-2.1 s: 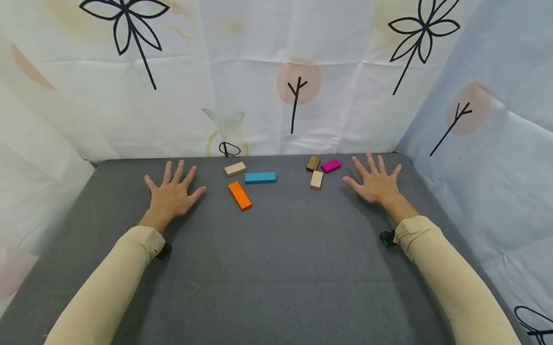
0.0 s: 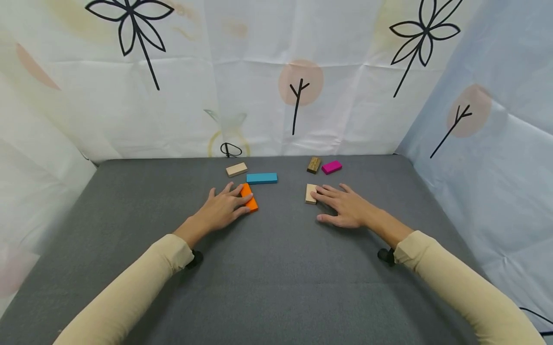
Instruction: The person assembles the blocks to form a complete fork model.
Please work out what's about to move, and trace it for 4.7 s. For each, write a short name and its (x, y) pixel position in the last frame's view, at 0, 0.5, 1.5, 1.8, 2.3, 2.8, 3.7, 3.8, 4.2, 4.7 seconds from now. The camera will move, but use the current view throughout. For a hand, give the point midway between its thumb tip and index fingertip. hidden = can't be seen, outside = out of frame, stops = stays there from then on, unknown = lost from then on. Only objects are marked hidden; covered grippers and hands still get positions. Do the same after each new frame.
long orange block: (249, 197) (260, 198) (274, 197) (278, 198) stops
light wooden block: (311, 194) hidden hidden (282, 224) stops
left hand: (249, 203) (260, 204) (274, 203) (278, 205) (278, 205) (278, 206) (277, 205) (276, 205) (272, 196) (248, 182)

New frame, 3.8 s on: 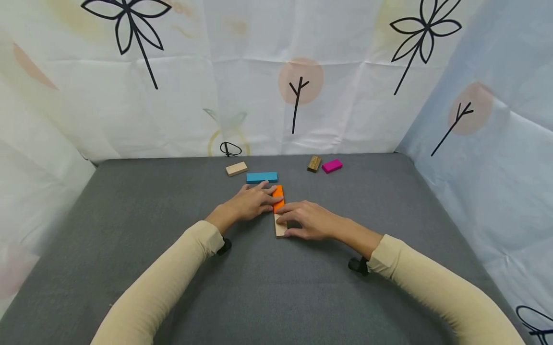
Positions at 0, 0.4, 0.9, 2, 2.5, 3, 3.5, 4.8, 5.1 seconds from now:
long blue block: (262, 177) (262, 177) (262, 177) hidden (277, 182) stops
left hand: (277, 204) (272, 195) (248, 181) unknown
right hand: (279, 231) (279, 231) (279, 231) (279, 231) (279, 231) (279, 231) (275, 221) (274, 197) (274, 197)

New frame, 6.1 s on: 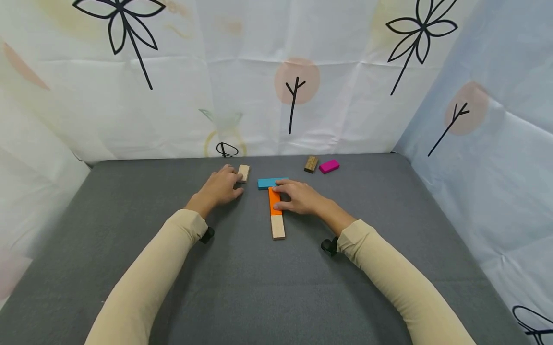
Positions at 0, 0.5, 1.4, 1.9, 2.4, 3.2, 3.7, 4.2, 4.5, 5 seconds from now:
light wooden block: (243, 173) (248, 173) (253, 172) stops

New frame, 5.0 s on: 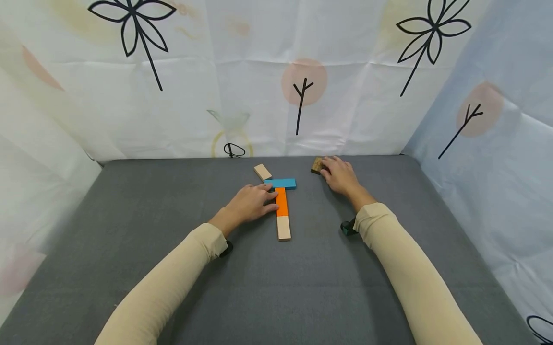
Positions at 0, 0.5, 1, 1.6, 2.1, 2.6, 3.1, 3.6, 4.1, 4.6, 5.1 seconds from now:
dark brown wooden block: (317, 166) (316, 165) (305, 167) (294, 169) (284, 170) (281, 170) stops
right hand: (321, 165) (316, 168) (304, 170) (293, 171) (285, 172) (281, 173) (280, 175) (279, 176) (279, 175) (279, 176) (315, 166)

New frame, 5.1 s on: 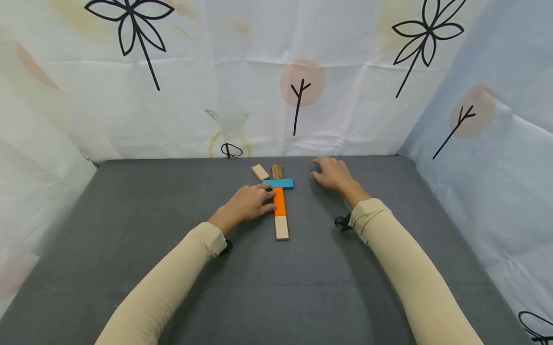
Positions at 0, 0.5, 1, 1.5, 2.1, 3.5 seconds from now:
magenta block: (331, 168) (330, 167) (315, 167) (301, 169) (295, 170) (291, 171)
right hand: (312, 166) (324, 175) (311, 175) (301, 176) (295, 178) (291, 178)

